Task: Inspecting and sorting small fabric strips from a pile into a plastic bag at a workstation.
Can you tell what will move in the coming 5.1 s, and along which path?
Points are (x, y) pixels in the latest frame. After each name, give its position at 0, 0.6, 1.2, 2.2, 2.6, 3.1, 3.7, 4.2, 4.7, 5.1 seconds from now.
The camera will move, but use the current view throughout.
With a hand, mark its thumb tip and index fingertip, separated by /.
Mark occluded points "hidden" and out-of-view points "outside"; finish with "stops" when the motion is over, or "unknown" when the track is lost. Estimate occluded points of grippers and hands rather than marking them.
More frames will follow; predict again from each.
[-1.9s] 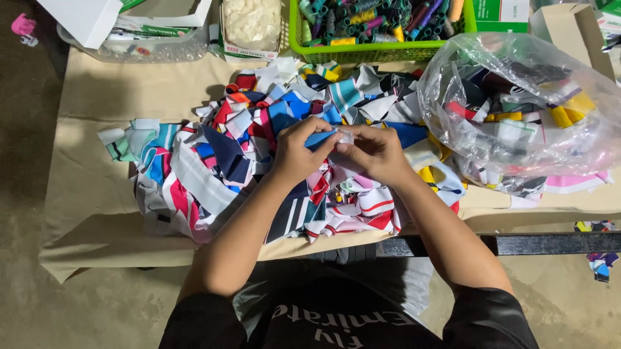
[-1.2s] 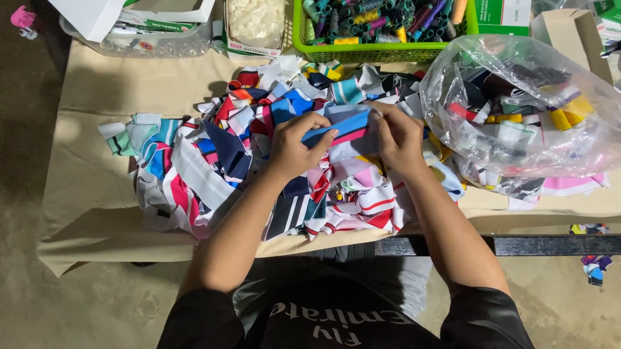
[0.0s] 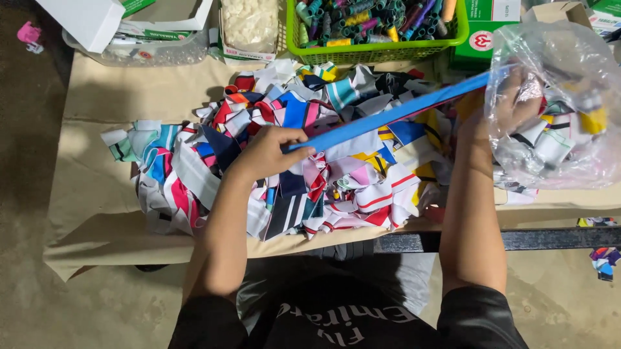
blue and pink striped fabric strip: (400, 110) (382, 117) (364, 87) (355, 80) (339, 87) (336, 94) (313, 129) (316, 52) (315, 75) (309, 86)
clear plastic bag of fabric strips: (557, 105) (550, 106) (540, 105) (535, 109) stops
left hand: (313, 151)/(308, 154) (291, 156)/(283, 160) (258, 104)/(257, 102) (314, 101)/(307, 94) (154, 14)/outside (305, 112)/(303, 94) (278, 91)/(282, 106) (272, 89)/(279, 85) (210, 79)/(214, 75) (207, 86)/(202, 83)
right hand: (514, 70)/(513, 63) (506, 69)/(521, 72) (472, 70)/(492, 70) (419, 81)/(412, 79) (404, 83)/(398, 83) (389, 106)/(383, 106) (369, 160)/(366, 149) (386, 28)/(386, 29) (438, 70)/(435, 77) (416, 83)/(413, 82)

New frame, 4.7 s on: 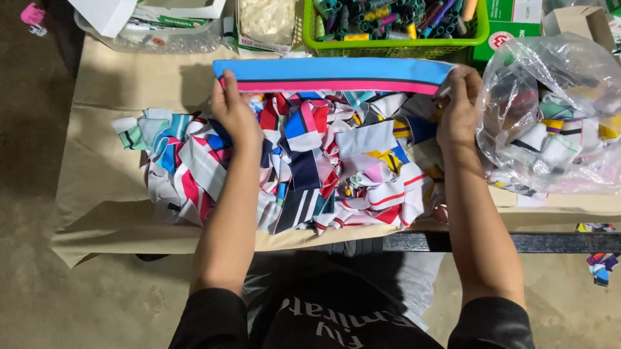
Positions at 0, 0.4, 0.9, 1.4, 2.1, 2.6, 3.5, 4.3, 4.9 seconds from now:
blue and pink striped fabric strip: (332, 75) (324, 85) (293, 89) (313, 102) (255, 104) (353, 123) (361, 121) (355, 123) (348, 114)
left hand: (227, 76)/(230, 71) (222, 82)/(216, 79) (180, 85)/(170, 84) (203, 75)/(197, 70) (138, 89)/(131, 87) (351, 106)/(347, 103) (366, 125)/(365, 121) (333, 127)/(335, 122) (321, 113)/(329, 105)
right hand: (454, 73)/(451, 80) (432, 85)/(429, 84) (409, 79)/(406, 83) (420, 90)/(419, 94) (378, 113)/(377, 113) (373, 115)/(373, 114) (367, 115)/(367, 117) (400, 105)/(397, 103) (384, 106)/(383, 101)

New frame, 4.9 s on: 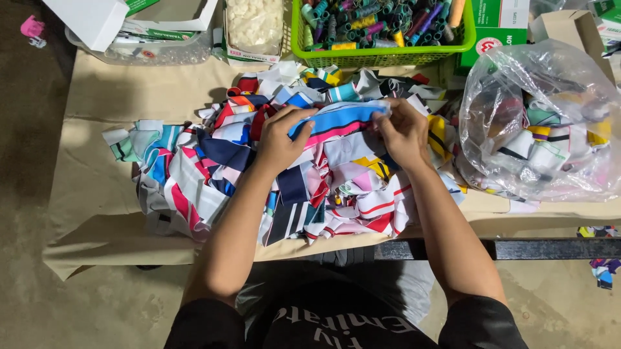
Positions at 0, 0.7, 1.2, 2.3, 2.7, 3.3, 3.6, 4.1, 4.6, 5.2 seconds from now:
blue and pink striped fabric strip: (340, 120) (352, 122) (357, 119) (360, 123) (356, 120) (359, 120) (354, 123) (350, 111) (340, 110) (340, 112)
left hand: (312, 119)/(320, 111) (317, 126)/(323, 122) (318, 126)/(330, 117) (324, 135)/(321, 125) (320, 130)/(317, 128) (333, 152)/(333, 115) (331, 144)/(334, 114) (314, 120)/(320, 111) (300, 115)/(305, 104) (296, 115)/(302, 100)
right hand: (376, 111)/(375, 106) (397, 113)/(385, 106) (405, 108)/(388, 99) (411, 102)/(403, 97) (410, 101)/(403, 94) (409, 100)/(405, 86) (396, 107)/(390, 99) (403, 99)/(397, 100) (391, 107)/(390, 104) (388, 113)/(383, 107)

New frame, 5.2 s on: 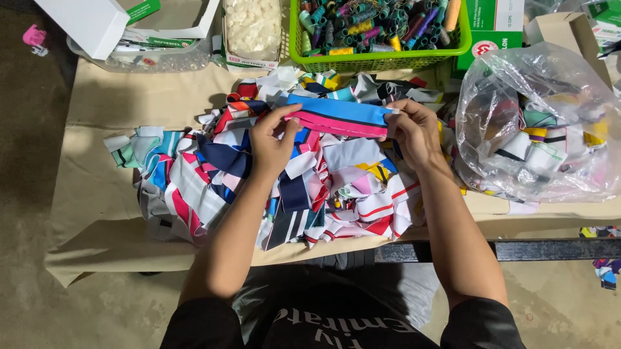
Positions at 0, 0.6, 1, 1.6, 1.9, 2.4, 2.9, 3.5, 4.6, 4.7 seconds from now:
blue and pink striped fabric strip: (340, 116) (323, 120) (326, 122) (332, 118) (331, 118) (335, 118) (331, 116) (336, 128) (329, 137) (334, 141)
left hand: (296, 119)/(302, 104) (273, 115)/(275, 101) (279, 116)/(286, 100) (279, 119)/(293, 109) (277, 118)/(289, 118) (287, 114)/(298, 105) (291, 116)/(292, 111) (327, 134)/(323, 129) (332, 137)/(334, 133) (338, 141)/(339, 137)
right hand: (387, 116)/(382, 111) (372, 131)/(369, 121) (372, 131)/(368, 120) (385, 121)/(377, 113) (383, 121)/(376, 113) (386, 121)/(379, 113) (390, 117)/(380, 110) (354, 134)/(352, 127) (355, 141)/(351, 106) (342, 148)/(335, 116)

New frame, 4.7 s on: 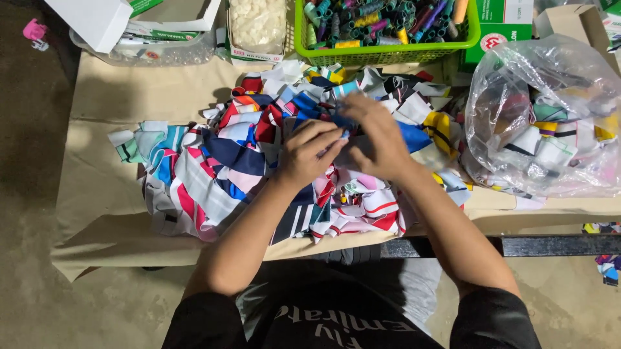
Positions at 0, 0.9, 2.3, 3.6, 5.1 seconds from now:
blue and pink striped fabric strip: (340, 137) (344, 139) (356, 133) (339, 129) (339, 133)
left hand: (344, 137)/(344, 133) (338, 141)/(346, 136) (337, 138)/(356, 135) (333, 133)/(340, 132) (328, 133)/(336, 132)
right hand: (348, 144)/(340, 112) (361, 133)/(358, 130) (367, 130)/(363, 126) (348, 138)/(342, 133) (346, 135)/(346, 128)

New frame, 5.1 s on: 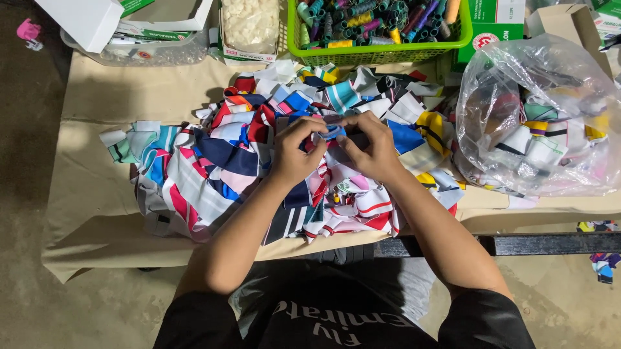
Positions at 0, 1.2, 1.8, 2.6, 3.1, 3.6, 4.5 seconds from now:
blue and pink striped fabric strip: (333, 133) (341, 134) (336, 130) (337, 132) (337, 134) (333, 133) (556, 107)
right hand: (339, 136)/(339, 128) (342, 143)/(342, 131) (340, 138)/(339, 126) (347, 139)/(341, 129) (346, 130)/(339, 125) (341, 137)/(330, 132) (560, 108)/(578, 108)

